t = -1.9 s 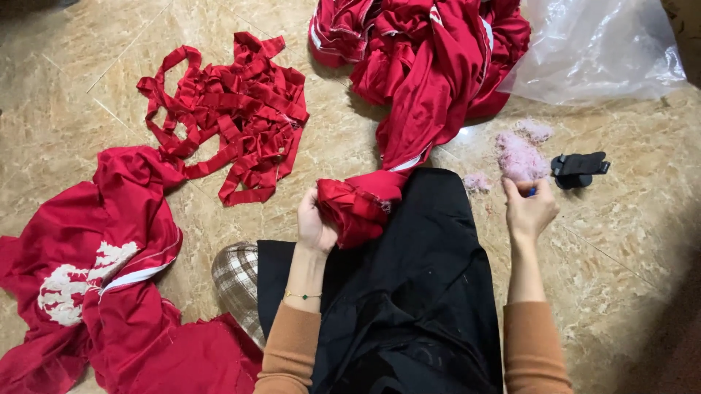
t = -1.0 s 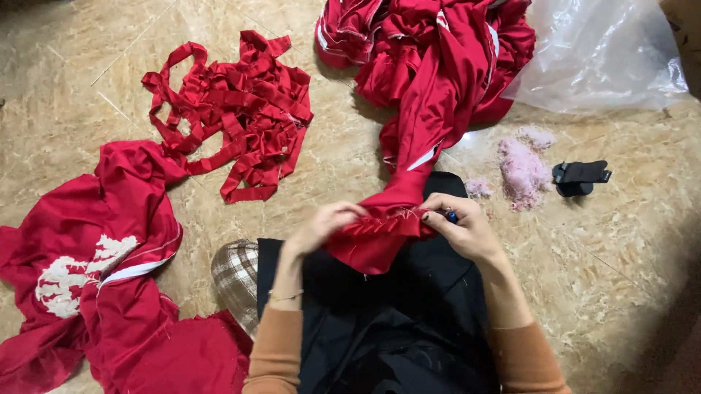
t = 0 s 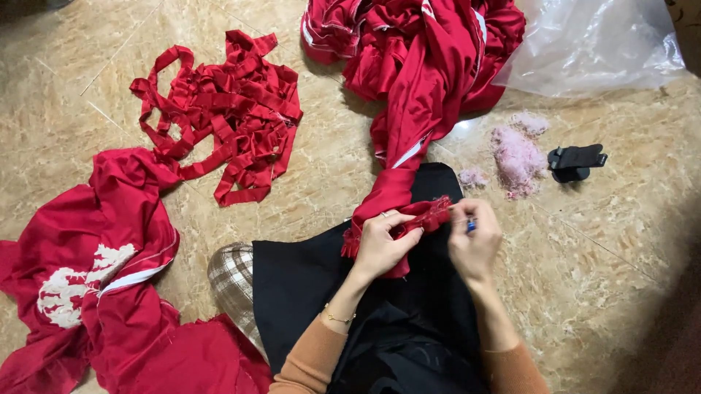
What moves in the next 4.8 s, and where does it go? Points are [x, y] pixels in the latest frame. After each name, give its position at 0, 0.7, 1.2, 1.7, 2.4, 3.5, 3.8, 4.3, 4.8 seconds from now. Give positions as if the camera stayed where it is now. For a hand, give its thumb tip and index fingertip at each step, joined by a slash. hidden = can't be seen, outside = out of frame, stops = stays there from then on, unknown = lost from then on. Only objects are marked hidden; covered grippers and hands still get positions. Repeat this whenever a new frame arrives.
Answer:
blue seam ripper: [470, 225] [438, 239] [449, 228] [438, 236] [471, 227] [431, 231] [490, 221] [429, 232] [434, 228]
left hand: [420, 232]/[419, 221] [413, 235]/[412, 220] [412, 234]/[416, 219] [415, 234]/[419, 221] [404, 234]/[408, 222] [412, 229]/[409, 218] [403, 223]/[402, 214] [405, 231]/[400, 229] [380, 228]/[382, 228]
right hand: [455, 204]/[452, 213] [428, 215]/[426, 218] [424, 216]/[424, 215] [414, 219]/[418, 219] [456, 213]/[457, 219] [411, 216]/[415, 218] [476, 202]/[475, 208] [412, 218]/[411, 217] [413, 218]/[416, 217]

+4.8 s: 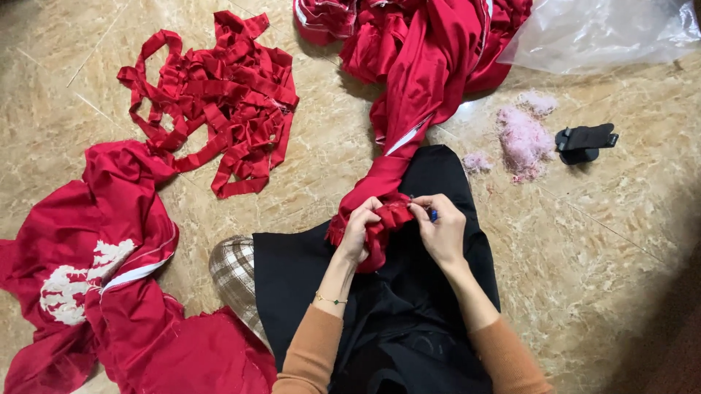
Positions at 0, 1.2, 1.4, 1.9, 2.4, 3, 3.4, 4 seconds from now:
blue seam ripper: [433, 214] [428, 220] [423, 218] [421, 219] [431, 218] [492, 187] [547, 157] [516, 167]
small pink thread clump: [476, 163] [476, 163] [476, 163] [476, 163] [476, 163] [476, 163] [476, 163] [494, 147]
left hand: [377, 216]/[379, 216] [394, 229]/[386, 200] [392, 229]/[388, 202] [375, 226]/[379, 196] [370, 225]/[375, 199] [377, 221]/[378, 200] [366, 214]/[370, 212] [370, 167]/[380, 153]
right hand: [411, 205]/[414, 204] [403, 217]/[408, 214] [404, 212]/[408, 213] [401, 218]/[404, 215] [409, 214]/[408, 211] [472, 174]/[473, 175] [534, 150]/[532, 156] [497, 163]/[489, 155]

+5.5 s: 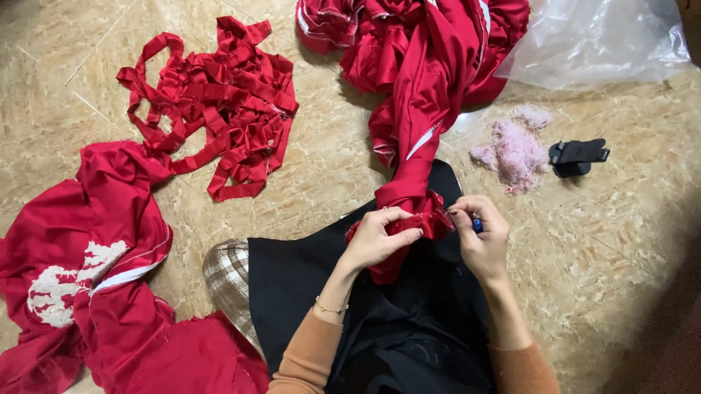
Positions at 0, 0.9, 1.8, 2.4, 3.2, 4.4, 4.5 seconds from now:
blue seam ripper: [476, 224] [486, 236] [472, 240] [526, 208] hidden [453, 229] [487, 218]
left hand: [419, 237]/[418, 226] [409, 224]/[418, 222] [391, 208]/[399, 197] [382, 203]/[391, 189] [395, 205]/[402, 207] [411, 219]/[407, 207] [405, 215]/[401, 203]
right hand: [454, 208]/[452, 210] [467, 210]/[464, 217] [447, 218]/[448, 221] [500, 191]/[507, 193] [454, 217]/[452, 226] [438, 209]/[434, 209] [472, 197]/[466, 200]

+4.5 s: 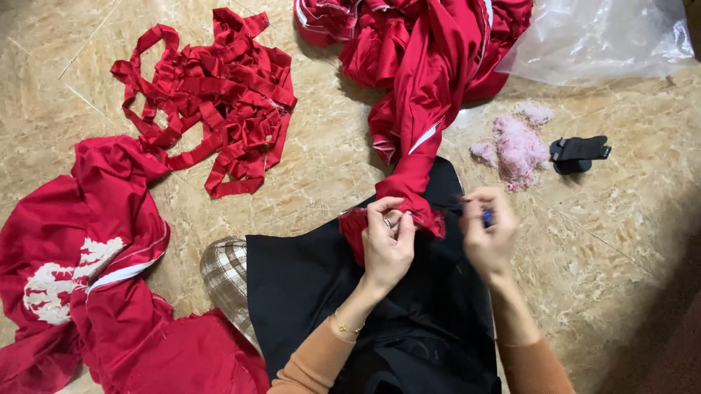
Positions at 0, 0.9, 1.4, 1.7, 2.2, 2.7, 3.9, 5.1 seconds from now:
blue seam ripper: [486, 218] [466, 221] [482, 236] [461, 256] [461, 255] [463, 260] [457, 253] [462, 253]
left hand: [404, 215]/[400, 202] [402, 221]/[396, 215] [418, 226]/[411, 241] [419, 226]/[419, 237] [419, 225]/[415, 241] [419, 226]/[414, 242] [415, 219]/[417, 221] [417, 257]/[425, 215]
right hand: [471, 196]/[465, 200] [445, 217]/[442, 219] [482, 212]/[456, 202] [440, 238]/[432, 220] [442, 234]/[436, 223] [441, 233]/[435, 226] [434, 241]/[436, 252] [461, 224]/[459, 224]

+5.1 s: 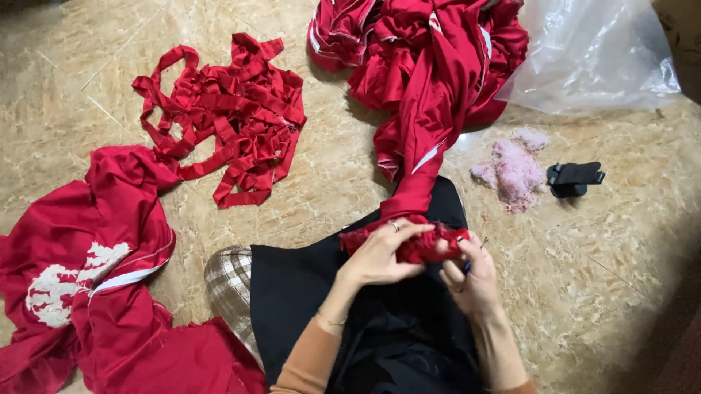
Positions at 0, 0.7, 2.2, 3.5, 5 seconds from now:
large red fabric with white trim: [424, 105] [423, 106] [413, 88] [414, 93] [418, 93]
blue seam ripper: [466, 266] [453, 251] hidden hidden hidden
long red fabric strip: hidden hidden [455, 214] [506, 293] [525, 279]
left hand: [422, 268]/[430, 228] [415, 232]/[423, 227] [312, 216]/[315, 221] [392, 255]/[384, 231] [353, 254]/[365, 217]
right hand: [464, 238]/[462, 237] [432, 240]/[433, 252] [517, 266]/[510, 255] [421, 229]/[417, 248] [423, 266]/[432, 241]

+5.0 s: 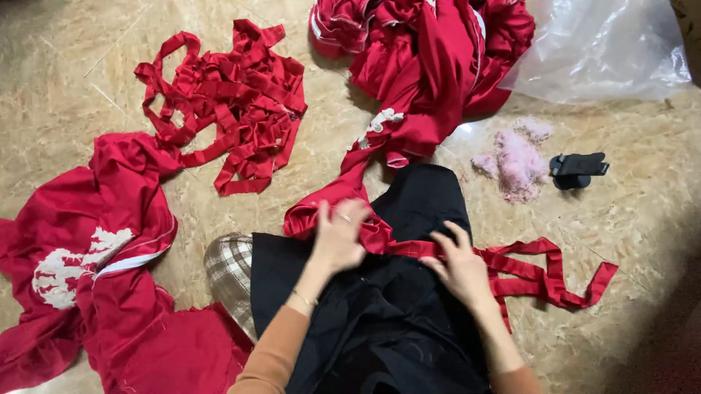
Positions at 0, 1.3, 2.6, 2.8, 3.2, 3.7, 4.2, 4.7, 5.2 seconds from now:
large red fabric with white trim: [422, 88] [405, 92] [402, 91] [417, 91] [436, 90] [440, 83] stops
blue seam ripper: hidden hidden hidden [462, 215] [573, 243] [511, 245] [520, 234] [524, 234] [528, 234]
left hand: [355, 247]/[367, 210] [302, 228]/[298, 211] [388, 201]/[374, 168] [414, 205]/[400, 165] [468, 217]/[454, 163] [459, 216]/[442, 170] [447, 206]/[426, 159] [459, 212]/[442, 162] [443, 198]/[429, 154]
right hand: [424, 260]/[434, 235] [514, 296]/[525, 296] [397, 198]/[402, 194] [422, 202]/[429, 200] [539, 216]/[549, 215] [474, 208]/[483, 211] [499, 204]/[500, 211] [473, 207]/[476, 203] [503, 205]/[496, 200]

